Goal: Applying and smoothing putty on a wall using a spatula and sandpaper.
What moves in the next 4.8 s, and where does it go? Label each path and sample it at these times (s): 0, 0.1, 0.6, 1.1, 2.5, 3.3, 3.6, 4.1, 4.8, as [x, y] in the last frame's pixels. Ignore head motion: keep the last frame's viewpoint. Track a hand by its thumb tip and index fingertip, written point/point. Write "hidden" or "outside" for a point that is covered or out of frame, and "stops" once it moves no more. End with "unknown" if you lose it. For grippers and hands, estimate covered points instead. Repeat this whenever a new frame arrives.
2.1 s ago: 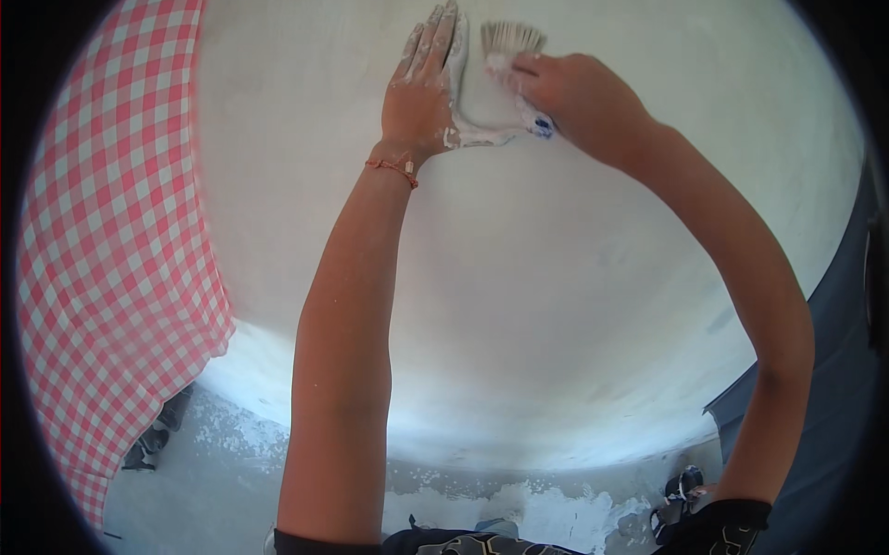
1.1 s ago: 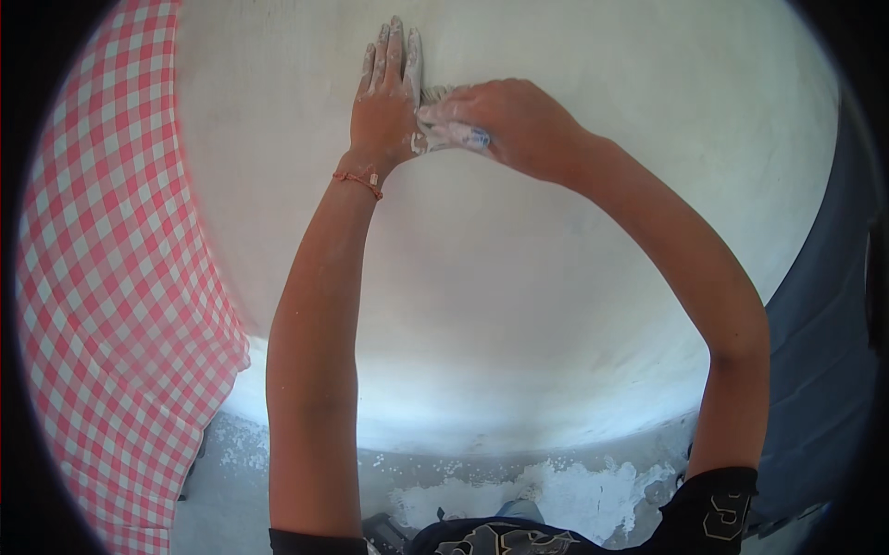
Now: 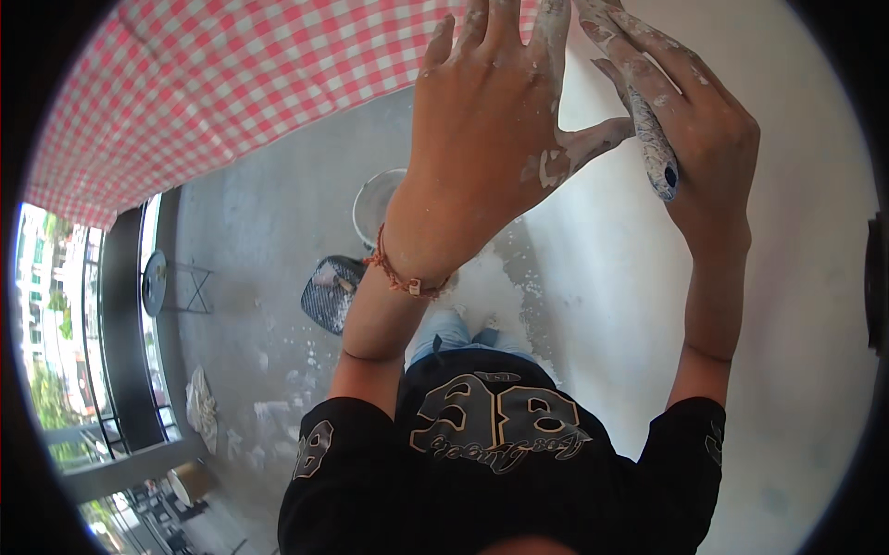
paintbrush with white paint-covered handle: [625, 76] [498, 85] [246, 244] [260, 261] [336, 291] stops
left hand: [631, 124]/outside [509, 127]/[404, 4] [254, 263]/[194, 223] [260, 257]/[215, 248] [336, 300]/[323, 292] [339, 300]/[326, 293] unknown
right hand: [636, 89]/[609, 34] [485, 82]/[442, 41] [244, 251]/[212, 236] [247, 263]/[237, 257] [346, 293]/[331, 279] stops

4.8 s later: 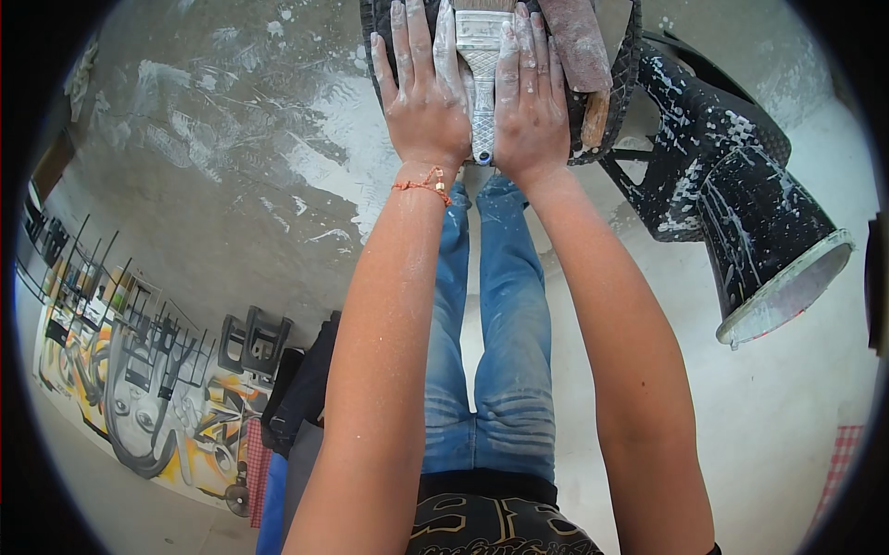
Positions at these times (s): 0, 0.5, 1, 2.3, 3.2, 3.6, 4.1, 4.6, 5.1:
metal putty knife with wooden handle: [604, 72] [604, 72] [604, 72] [604, 72] [680, 368] hidden hidden outside outside
left hand: [462, 56]/[442, 3] [461, 56]/[436, 3] [467, 56]/[437, 0] [435, 77]/[436, 10] [537, 359]/[531, 317] unknown
right hand: [495, 86]/[515, 24] [495, 85]/[514, 26] [488, 87]/[520, 28] [529, 140]/[512, 89] [620, 347]/[704, 327] unknown

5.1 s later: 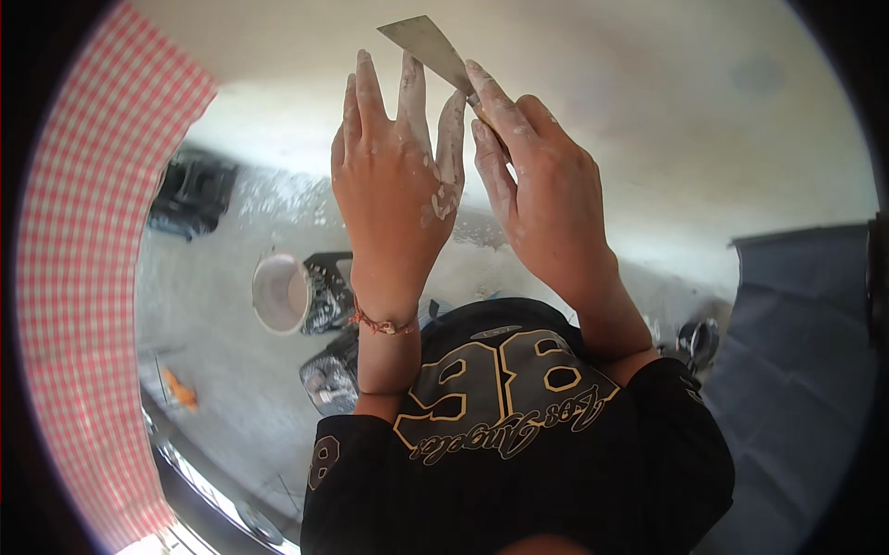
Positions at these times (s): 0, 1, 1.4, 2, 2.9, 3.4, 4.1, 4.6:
metal putty knife with wooden handle: [458, 80] [782, 170] [826, 218] [817, 213] [825, 198] [826, 200] [821, 194] [827, 193]
left hand: [459, 110]/[418, 59] [736, 192]/[753, 145] [807, 215]/[827, 183] [790, 188]/[807, 146] unknown
right hand: [489, 131]/[479, 69] [751, 200]/[783, 190] [805, 236]/[821, 229] [805, 219]/[821, 214] [806, 208]/[825, 201] [809, 205]/[829, 201] [808, 189]/[831, 187] [813, 190]/[834, 185]

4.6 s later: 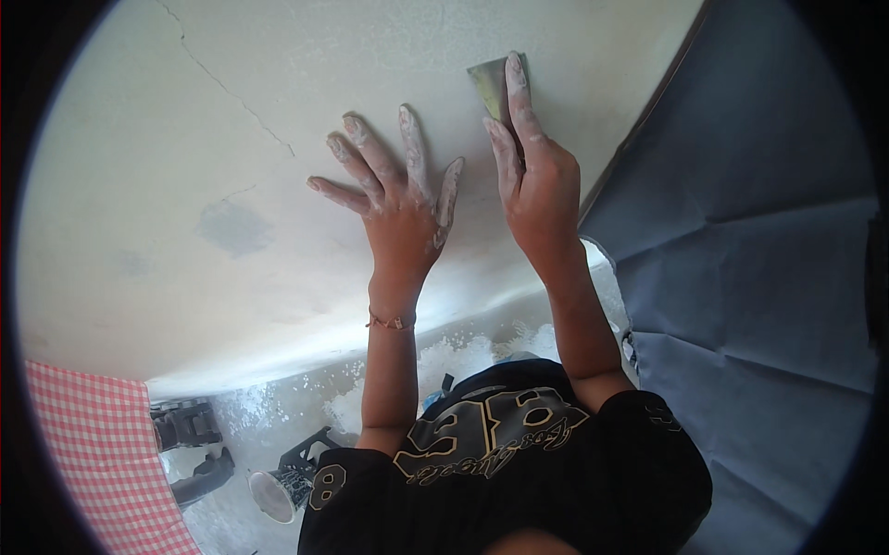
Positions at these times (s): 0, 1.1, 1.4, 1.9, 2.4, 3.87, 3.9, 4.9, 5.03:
metal putty knife with wooden handle: [504, 108] [503, 194] [508, 173] [506, 208] [514, 245] [505, 193] [499, 203] [669, 170] [515, 204]
left hand: [458, 167]/[405, 112] [454, 203]/[396, 154] [455, 209]/[396, 161] [450, 214]/[395, 173] [437, 238]/[380, 200] [440, 230]/[391, 190] [440, 229]/[391, 189] [446, 210]/[408, 154] [441, 212]/[403, 155]
right hand: [493, 133]/[514, 73] [490, 204]/[514, 158] [492, 192]/[521, 144] [489, 216]/[513, 177] [497, 241]/[522, 206] [489, 203]/[514, 152] [485, 213]/[508, 166] [560, 188]/[561, 168] [573, 179]/[572, 163]

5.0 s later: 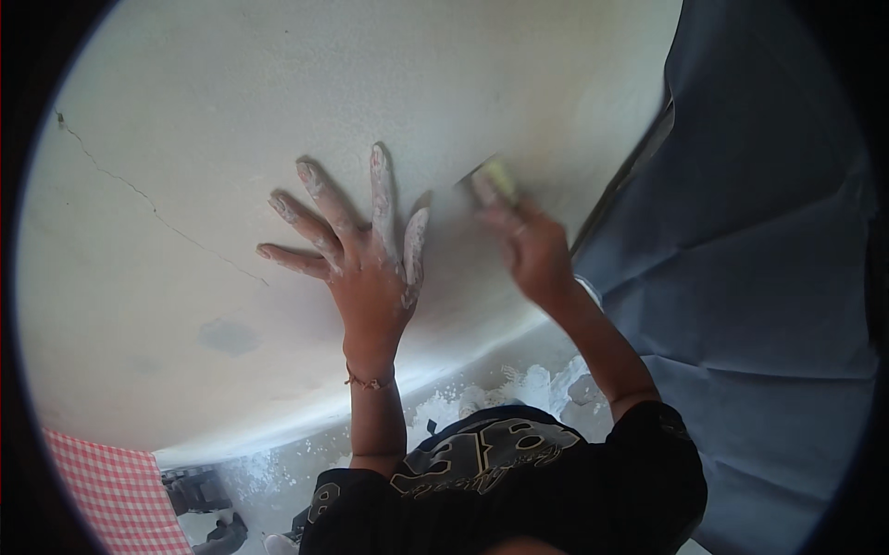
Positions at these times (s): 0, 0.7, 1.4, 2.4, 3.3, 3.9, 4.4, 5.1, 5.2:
metal putty knife with wooden handle: [497, 197] [587, 133] [504, 208] [454, 265] [465, 216] [476, 193] [447, 193] [446, 201] [457, 179]
left hand: [422, 210]/[375, 150] [410, 210]/[390, 152] [381, 216]/[389, 153] [445, 218]/[391, 149] [444, 225]/[394, 154] [446, 218]/[386, 143] [421, 224]/[366, 153] [413, 242]/[354, 174] [414, 243]/[350, 176]
right hand: [551, 159]/[547, 145] [519, 177]/[518, 152] [500, 199]/[510, 157] [453, 299]/[438, 254] [456, 241]/[450, 193] [468, 224]/[458, 191] [434, 212]/[430, 159] [434, 213]/[433, 165] [438, 197]/[437, 147]

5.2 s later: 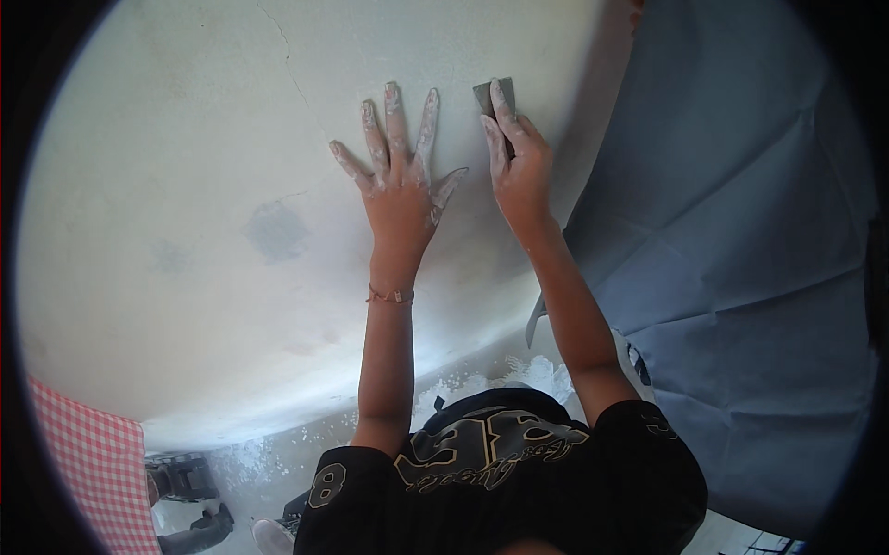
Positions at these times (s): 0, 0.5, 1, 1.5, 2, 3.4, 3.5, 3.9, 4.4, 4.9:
metal putty knife with wooden handle: [500, 119] [484, 159] [488, 137] [485, 101] [494, 125] [528, 118] [540, 86] [530, 83] [507, 108] [496, 146]
left hand: [461, 171]/[435, 100] [456, 177]/[418, 108] unknown
right hand: [485, 134]/[489, 96] [474, 167]/[479, 128] [476, 158]/[478, 119] [473, 122]/[477, 79] [483, 143]/[484, 103] [517, 123]/[522, 89] [529, 101]/[536, 69] [518, 102]/[525, 65] [498, 115]/[504, 76] [491, 152]/[495, 115]

